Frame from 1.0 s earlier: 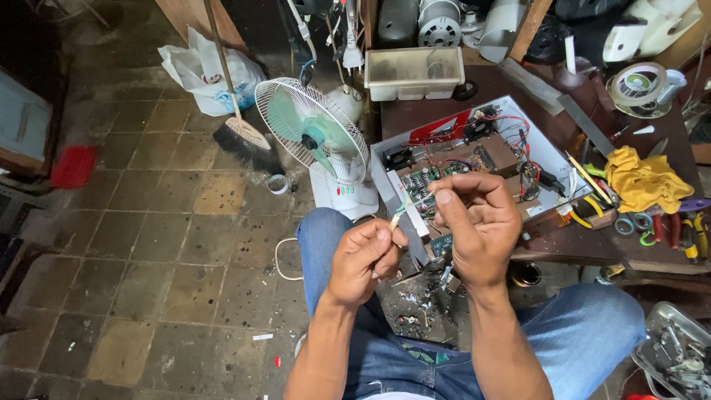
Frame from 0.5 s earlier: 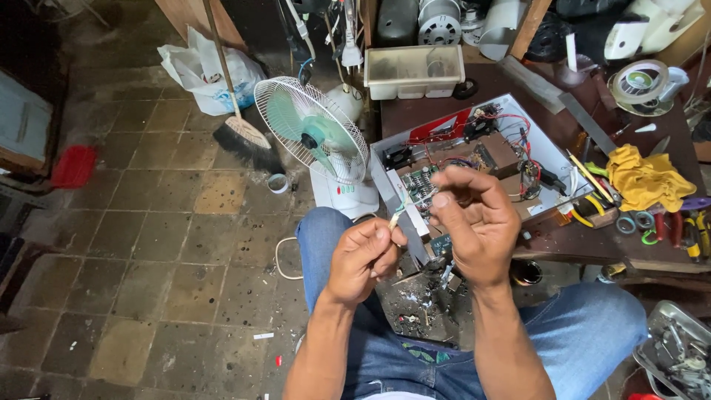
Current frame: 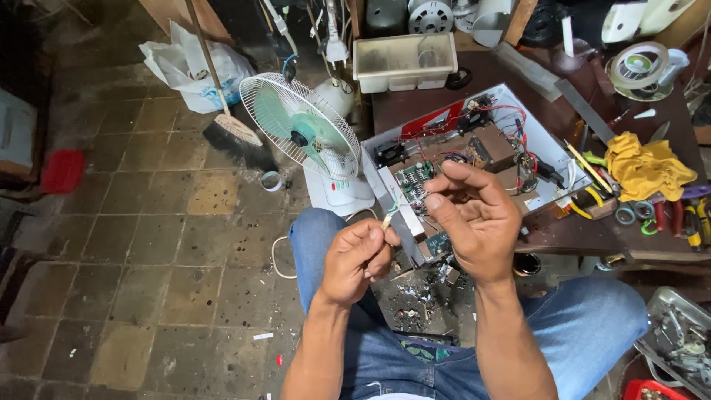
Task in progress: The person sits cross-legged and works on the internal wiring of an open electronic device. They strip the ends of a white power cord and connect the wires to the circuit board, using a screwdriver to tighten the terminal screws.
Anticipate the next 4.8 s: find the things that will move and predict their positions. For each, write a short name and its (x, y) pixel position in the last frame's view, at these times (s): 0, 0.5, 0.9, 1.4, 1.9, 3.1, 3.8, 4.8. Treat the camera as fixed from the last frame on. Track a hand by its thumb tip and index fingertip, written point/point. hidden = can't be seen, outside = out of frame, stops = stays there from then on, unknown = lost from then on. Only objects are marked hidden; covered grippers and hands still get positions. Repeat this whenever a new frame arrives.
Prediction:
white power cord: (387, 221) (391, 223) (349, 129) (379, 110) (378, 124) (399, 123) (398, 118) (401, 126)
left hand: (378, 230)/(395, 240) (382, 232)/(400, 240) (344, 134)/(354, 121) (382, 107)/(382, 113) (386, 122)/(384, 125) (403, 127)/(417, 128) (410, 126)/(423, 113) (411, 131)/(425, 118)
right hand: (433, 199)/(448, 166) (435, 202)/(448, 174) (465, 166)/(473, 144) (515, 156)/(513, 147) (515, 174)/(508, 169) (513, 190)/(508, 179) (471, 156)/(460, 152) (421, 146)/(420, 153)

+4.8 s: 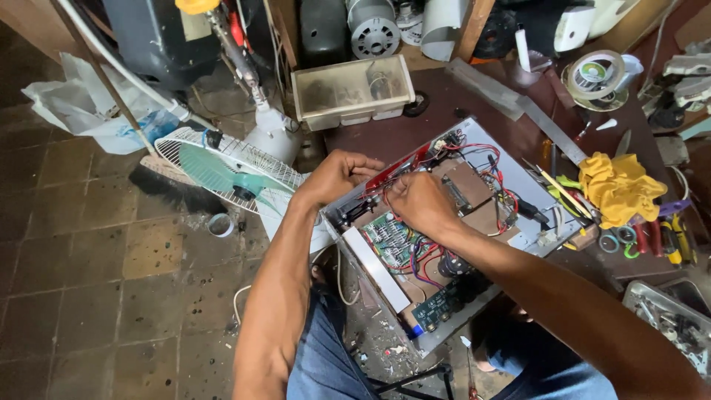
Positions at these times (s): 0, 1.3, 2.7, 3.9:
white power cord: (364, 178) (376, 185) (426, 199) (525, 201)
left hand: (377, 184)/(391, 167) (379, 171)/(385, 173) (356, 194)/(362, 186) (525, 208)/(528, 186)
right hand: (390, 198)/(390, 203) (386, 212)/(394, 214) (492, 232)/(493, 237) (543, 201)/(540, 183)

